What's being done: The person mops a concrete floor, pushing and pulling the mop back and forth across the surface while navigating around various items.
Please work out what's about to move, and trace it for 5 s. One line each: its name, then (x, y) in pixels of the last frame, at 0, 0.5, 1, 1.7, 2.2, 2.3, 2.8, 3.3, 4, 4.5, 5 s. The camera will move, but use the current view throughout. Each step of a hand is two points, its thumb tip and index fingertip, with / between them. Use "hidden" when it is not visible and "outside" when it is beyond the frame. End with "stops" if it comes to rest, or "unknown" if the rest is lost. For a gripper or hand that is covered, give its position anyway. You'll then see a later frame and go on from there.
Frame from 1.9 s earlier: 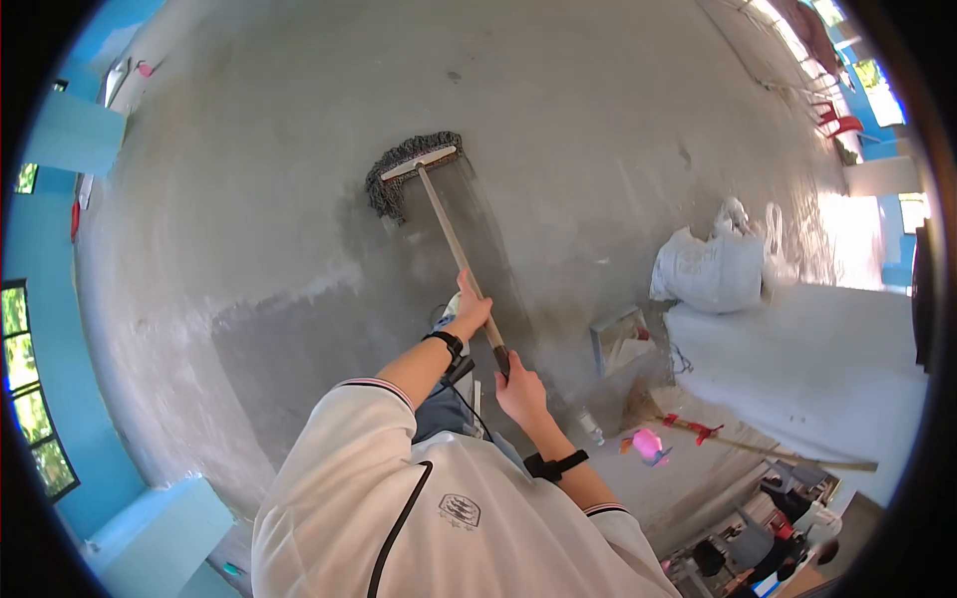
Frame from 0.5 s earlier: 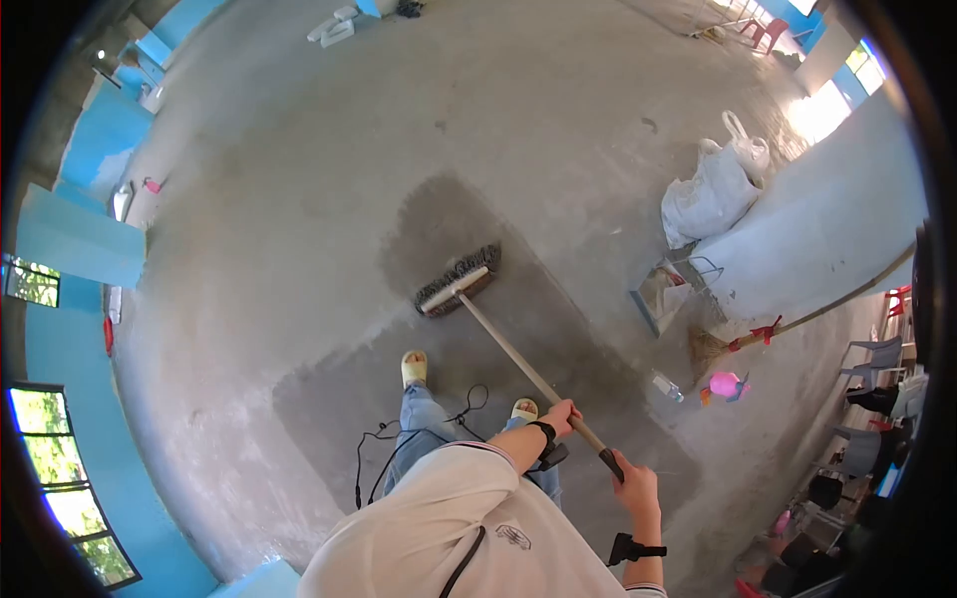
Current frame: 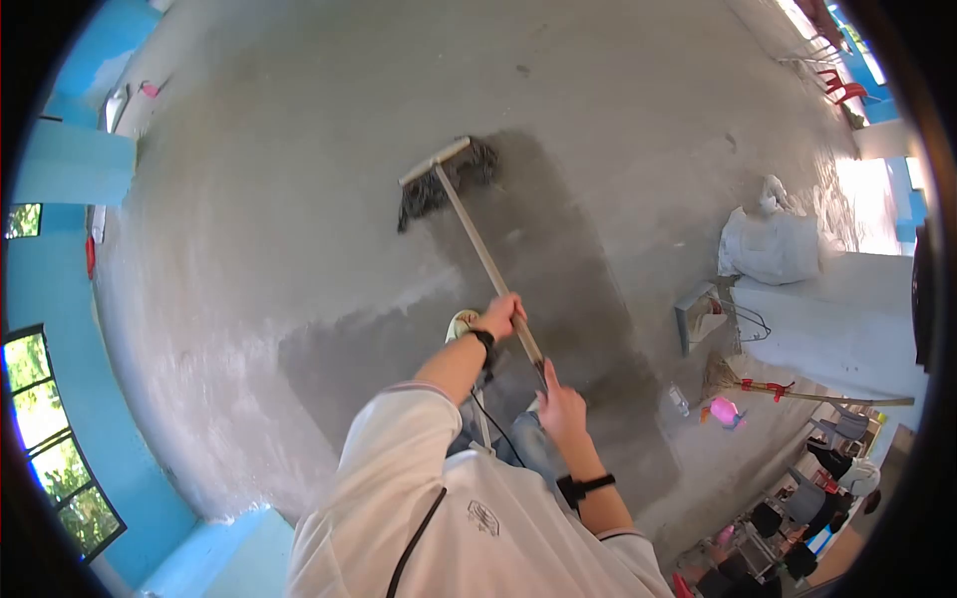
wooden-handled mop with gray strings: (474, 236) (438, 261) (477, 448) (448, 347) (418, 221) (411, 223) (409, 390) (424, 455) (327, 282) (294, 273) (399, 437)
left hand: (519, 299)/(518, 304) (484, 309)/(483, 319) (507, 462)/(504, 465) (465, 406)/(464, 410) (458, 279)/(457, 283) (451, 274)/(450, 278) (459, 413)/(461, 418) (457, 492)/(457, 493) (364, 341)/(365, 344) (333, 312)/(331, 316) (443, 466)/(443, 473)
right hand: (543, 399)/(552, 362) (491, 429)/(504, 390) (510, 564)/(520, 544) (460, 499)/(477, 482) (457, 376)/(470, 340) (450, 380)/(461, 339) (472, 530)/(474, 502) (460, 571)/(471, 559) (355, 428)/(367, 402) (322, 415)/(324, 378) (432, 565)/(439, 546)

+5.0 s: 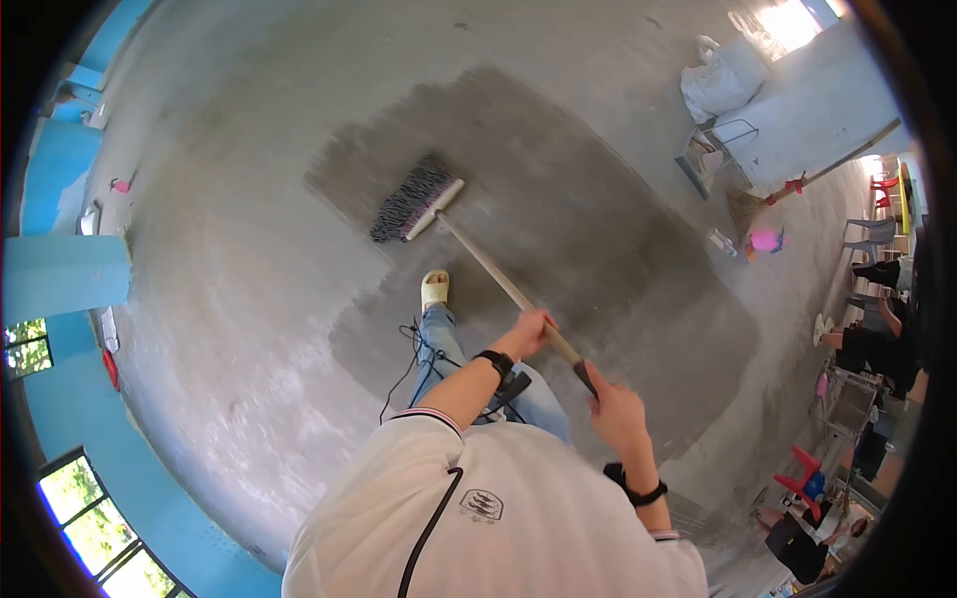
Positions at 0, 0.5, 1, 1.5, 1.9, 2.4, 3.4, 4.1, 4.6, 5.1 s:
wooden-handled mop with gray strings: (490, 269) (526, 304) (453, 184) (404, 154) (466, 299) (453, 323) (272, 280) (360, 382) (387, 386) (318, 291)
left hand: (546, 312)/(549, 318) (568, 372)/(570, 372) (508, 251)/(509, 251) (448, 191)/(449, 196) (497, 309)/(495, 319) (499, 345)/(497, 353) (321, 295)/(322, 301) (421, 395)/(423, 400) (435, 420)/(434, 419) (362, 326)/(362, 326)
right hand: (594, 403)/(591, 365) (594, 445)/(606, 424) (538, 306)/(545, 278) (473, 254)/(472, 212) (555, 454)/(562, 415) (568, 460)/(570, 435) (313, 384)/(308, 351) (436, 526)/(434, 496) (456, 520)/(458, 498) (366, 415)/(366, 388)

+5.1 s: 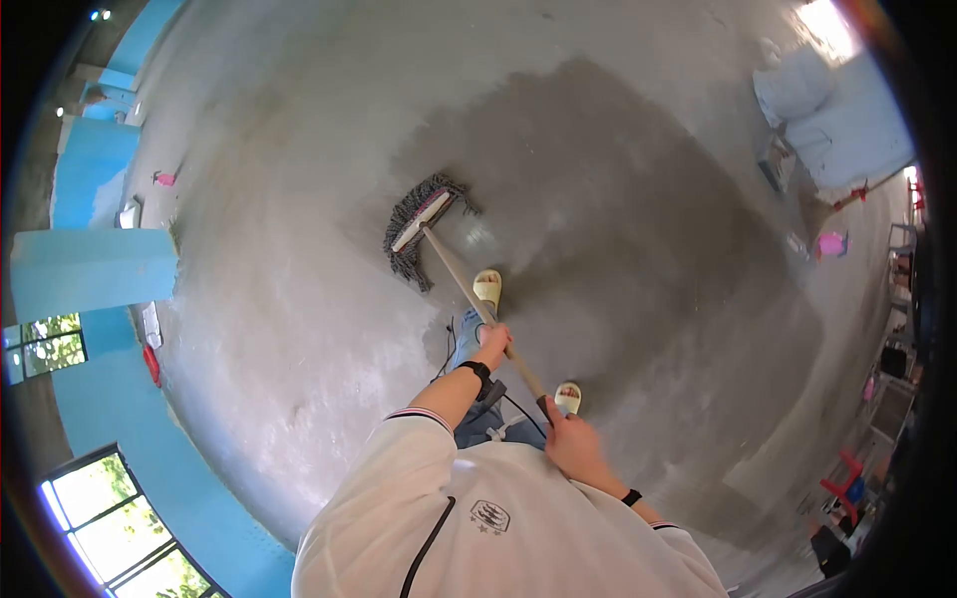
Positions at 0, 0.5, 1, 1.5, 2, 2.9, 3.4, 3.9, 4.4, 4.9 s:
wooden-handled mop with gray strings: (465, 289) (386, 221) (451, 294) (571, 414) (468, 352) (366, 360) (470, 462) (448, 428) (321, 315) (319, 300)
left hand: (504, 328)/(501, 329) (446, 255)/(419, 247) (513, 317)/(507, 316) (597, 405)/(599, 412) (527, 373)/(529, 379) (427, 365)/(429, 369) (526, 468)/(519, 467) (490, 446)/(492, 449) (374, 351)/(367, 344) (379, 335)/(381, 332)
right hand: (549, 431)/(550, 400) (460, 320)/(461, 289) (567, 420)/(564, 388) (662, 531)/(667, 512) (592, 480)/(595, 463) (430, 488)/(427, 461) (535, 597)/(541, 580) (512, 556)/(517, 539) (352, 429)/(357, 406) (377, 397)/(381, 373)

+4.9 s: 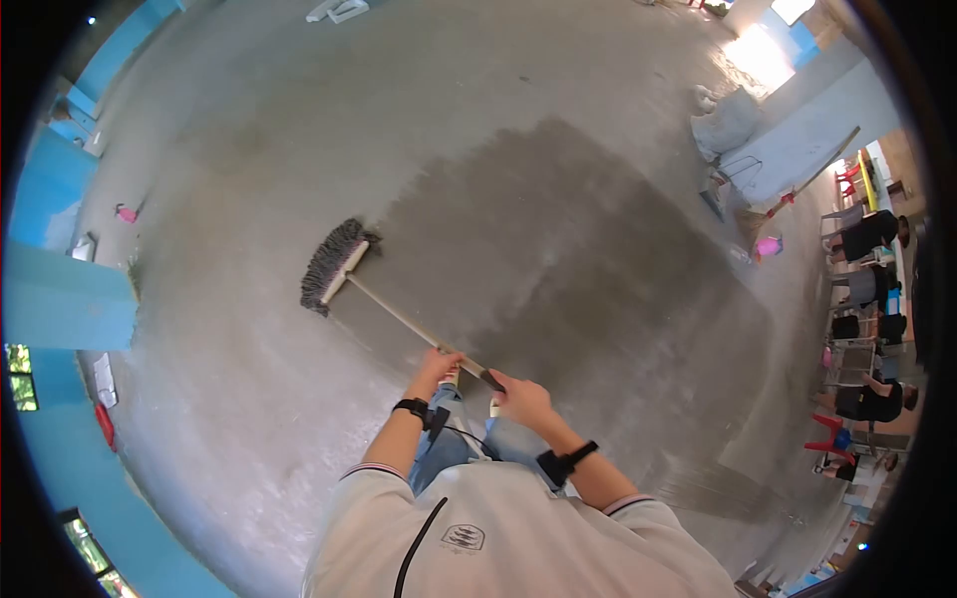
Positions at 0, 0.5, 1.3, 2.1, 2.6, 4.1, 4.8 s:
wooden-handled mop with gray strings: (401, 317) (497, 383) (339, 236) (449, 255) (422, 224) hidden (349, 134)
left hand: (461, 350)/(454, 349) (543, 412)/(542, 411) (356, 271)/(355, 274) (470, 292)/(472, 290) (460, 269)/(456, 270) (450, 165)/(449, 177) (399, 173)/(401, 180)
right hand: (497, 396)/(494, 374) (600, 468)/(598, 448) (379, 292)/(376, 275) (523, 306)/(519, 295) (503, 284)/(498, 263) unknown

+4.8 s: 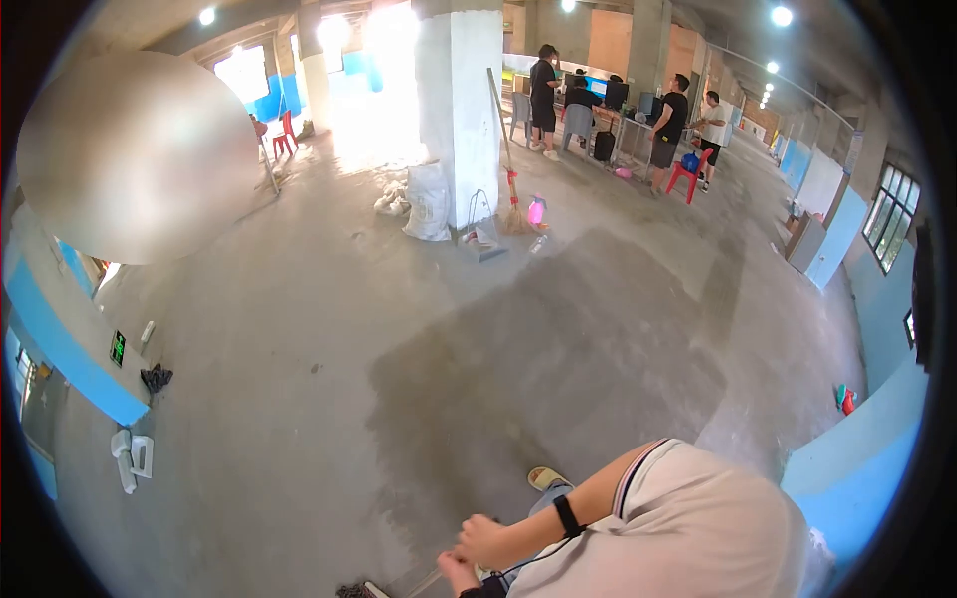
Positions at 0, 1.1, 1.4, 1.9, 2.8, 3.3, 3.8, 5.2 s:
wooden-handled mop with gray strings: (416, 588) outside (471, 557) (520, 501) (342, 582) (367, 535) (430, 422) (361, 430)
left hand: (450, 549)/(457, 549) (464, 593)/outside (514, 526)/(517, 529) (576, 476)/(565, 493) (394, 564)/(391, 572) (414, 509)/(413, 516) (489, 380)/(487, 400) (407, 397)/(406, 412)
right hand: (471, 557)/(455, 544) (515, 592)/(505, 588) (574, 501)/(564, 503) (636, 447)/(619, 443) (418, 564)/(411, 561) (444, 489)/(439, 492) (523, 347)/(507, 347) (430, 349)/(422, 351)

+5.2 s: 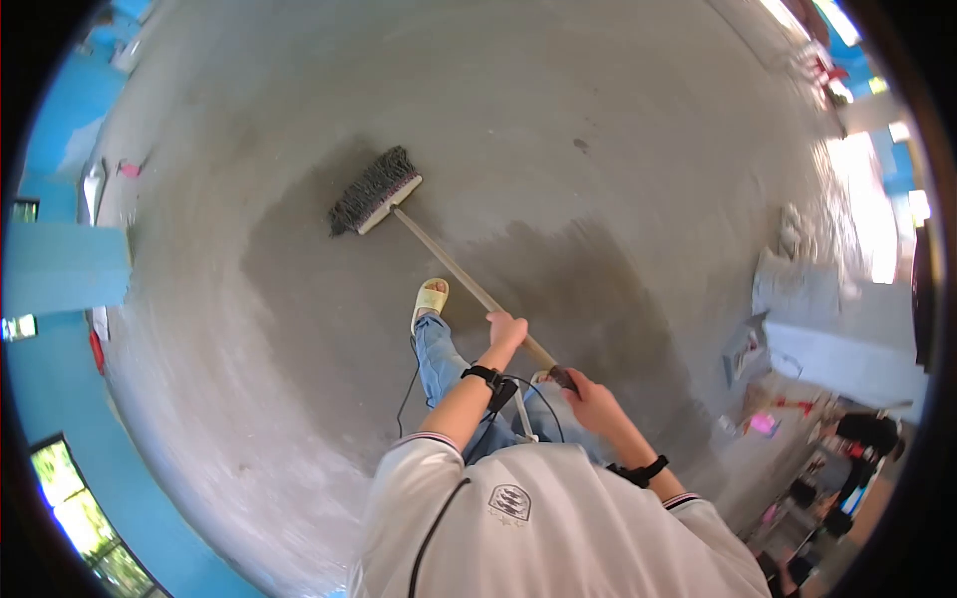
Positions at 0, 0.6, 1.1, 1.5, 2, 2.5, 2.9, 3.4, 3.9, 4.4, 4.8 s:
wooden-handled mop with gray strings: (453, 268) (552, 331) (488, 192) (458, 133) (619, 235) (673, 306) (644, 219) (554, 98) (655, 171) (734, 234) (700, 172)
left hand: (518, 323)/(498, 318) (584, 399)/(562, 387) (523, 264)/(511, 265) (488, 191)/(478, 194) (629, 284)/(609, 285) (691, 374)/(668, 368) (663, 277)/(640, 272) (586, 149)/(575, 155) (692, 228)/(676, 226) (754, 303)/(739, 296) (714, 238)/(698, 235)
right hand: (568, 393)/(570, 372) (621, 476)/(628, 454) (574, 315)/(579, 292) (533, 216)/(541, 215) (708, 336)/(707, 328) (733, 432)/(737, 407) (712, 332)/(711, 304) (640, 169)/(633, 157) (744, 259)/(738, 245) (793, 331)/(789, 316) (761, 269)/(757, 254)

